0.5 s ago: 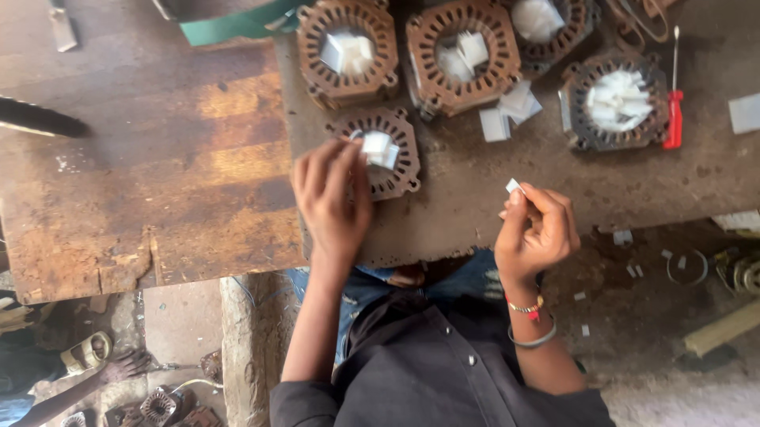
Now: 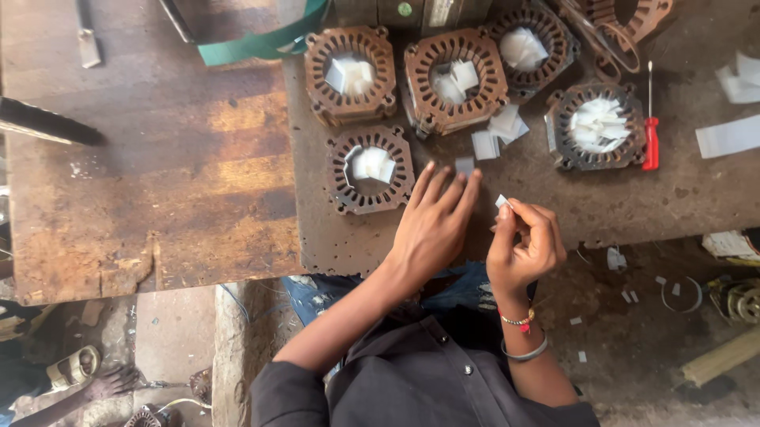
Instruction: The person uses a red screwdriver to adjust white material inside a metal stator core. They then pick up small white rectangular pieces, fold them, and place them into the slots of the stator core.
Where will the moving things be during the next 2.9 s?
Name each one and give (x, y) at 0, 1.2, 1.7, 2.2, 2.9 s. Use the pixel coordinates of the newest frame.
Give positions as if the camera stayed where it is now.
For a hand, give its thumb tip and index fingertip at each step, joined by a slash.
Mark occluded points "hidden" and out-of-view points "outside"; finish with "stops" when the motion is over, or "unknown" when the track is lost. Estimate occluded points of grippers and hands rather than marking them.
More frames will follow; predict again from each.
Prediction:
small folded white insulation piece: (501, 202) (455, 243) (455, 247) (462, 240) (464, 243)
translucent white rectangular piece: (464, 167) (454, 246) (454, 251) (458, 246) (460, 248)
left hand: (461, 212)/(472, 170) (446, 247)/(446, 230) (444, 254)/(446, 239) stops
right hand: (510, 205)/(513, 200) (465, 242)/(463, 236) (460, 244)/(461, 236) (465, 239)/(465, 226) (469, 246)/(468, 238)

